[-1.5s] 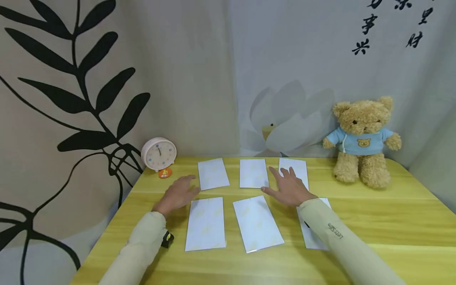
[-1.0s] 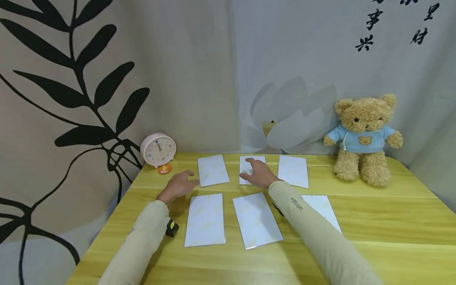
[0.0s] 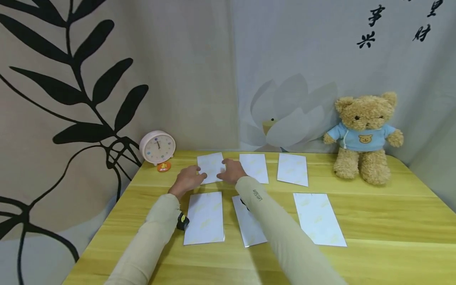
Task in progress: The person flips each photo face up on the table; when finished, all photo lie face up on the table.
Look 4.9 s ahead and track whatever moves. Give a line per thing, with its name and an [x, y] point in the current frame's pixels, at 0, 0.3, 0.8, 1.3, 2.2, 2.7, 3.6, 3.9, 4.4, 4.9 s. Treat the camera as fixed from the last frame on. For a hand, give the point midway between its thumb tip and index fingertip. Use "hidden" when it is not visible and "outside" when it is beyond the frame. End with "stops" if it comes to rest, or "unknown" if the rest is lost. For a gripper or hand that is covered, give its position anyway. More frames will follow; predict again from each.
salad bowl photo: [211, 168] [211, 168] [210, 166] [210, 156] [206, 152] [205, 154] [210, 165] stops
left hand: [199, 172] [199, 172] [197, 166] [198, 159] [203, 150] [202, 156] [193, 168] [193, 167] [194, 167] [223, 164]
right hand: [216, 169] [214, 170] [210, 168] [203, 159] [204, 150] [207, 149] [218, 165] [219, 166] [218, 164] [240, 163]

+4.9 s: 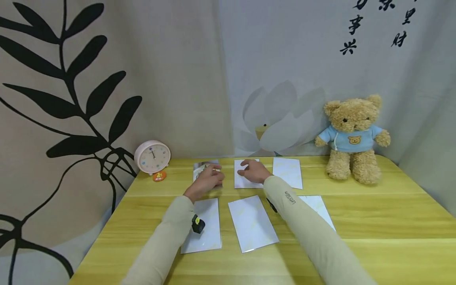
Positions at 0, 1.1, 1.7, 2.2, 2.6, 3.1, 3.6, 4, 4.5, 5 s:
sunflower photo: [247, 174] [246, 169] [245, 167] [239, 168] [240, 165] [242, 169] stops
left hand: [218, 170] [230, 165] [236, 162] [237, 155] [231, 163] [225, 165] [227, 162] [228, 162] [232, 158] [266, 164]
right hand: [235, 168] [236, 165] [236, 162] [239, 153] [248, 155] [252, 160] [251, 164] [249, 164] [251, 164] [277, 166]

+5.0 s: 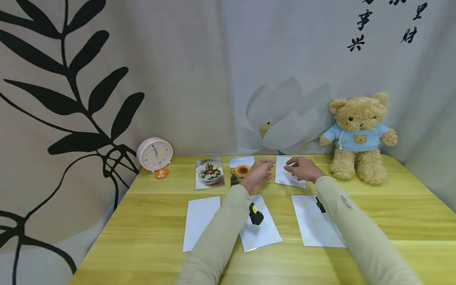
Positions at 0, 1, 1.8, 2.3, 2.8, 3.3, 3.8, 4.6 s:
green leaves photo: [289, 172] [289, 165] [290, 166] [288, 162] [289, 163] [289, 166] [287, 168] [286, 169]
left hand: [269, 162] [273, 165] [281, 159] [284, 153] [279, 160] [272, 161] [272, 155] [271, 156]
right hand: [280, 165] [278, 164] [280, 158] [286, 153] [294, 151] [300, 158] [297, 162] [295, 163]

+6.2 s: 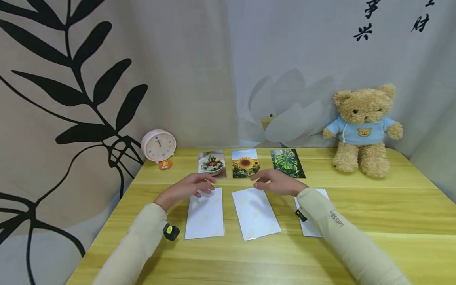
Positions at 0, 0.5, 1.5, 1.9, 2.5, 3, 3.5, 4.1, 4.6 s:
yellow ginkgo leaf photo: [205, 213] [205, 213] [203, 211] [205, 206] [209, 201] [205, 203] [200, 197] [204, 194] [204, 198]
left hand: [208, 183] [183, 194] [184, 201] [185, 191] [195, 192] [197, 187] [195, 188] [186, 188] [187, 192]
right hand: [248, 183] [230, 190] [211, 203] [197, 201] [195, 196] [198, 189] [202, 188] [214, 185] [214, 190]

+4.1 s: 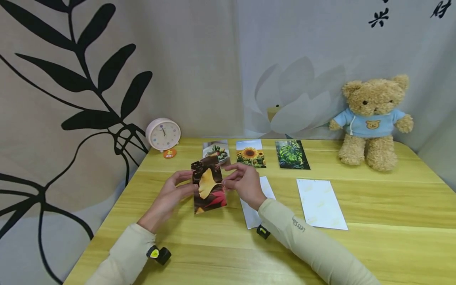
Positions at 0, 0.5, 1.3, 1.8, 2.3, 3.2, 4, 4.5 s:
yellow ginkgo leaf photo: [209, 184] [209, 188] [209, 194] [210, 194] [207, 190] stops
croissant and coffee photo: [254, 208] [254, 208] [254, 208] [254, 208] [254, 208] [258, 200] [254, 190] [250, 186]
left hand: [191, 178] [192, 182] [195, 183] [198, 184] [223, 194] [234, 188] [241, 180] [245, 172]
right hand: [219, 176] [218, 180] [215, 189] [219, 189] [248, 194] [257, 198] [243, 186] [247, 177]

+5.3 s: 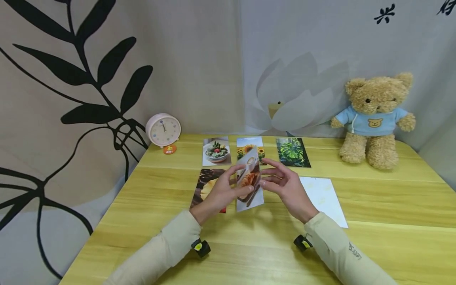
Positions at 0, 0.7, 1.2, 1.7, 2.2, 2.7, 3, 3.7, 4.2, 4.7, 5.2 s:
croissant and coffee photo: [249, 180] [254, 183] [256, 190] [253, 190] [251, 185] stops
fruit bowl photo: [324, 200] [324, 200] [324, 200] [324, 200] [324, 200] [324, 200] [324, 200] [319, 200] [310, 184] [305, 183] [304, 173]
left hand: [246, 174] [237, 174] [240, 179] [238, 177] [242, 177] [287, 194] [299, 190] [306, 189] [299, 175] [301, 177] [298, 169]
right hand: [257, 169] [270, 170] [270, 176] [267, 177] [270, 179] [293, 200] [316, 196] [318, 197] [301, 180] [300, 176] [311, 167]

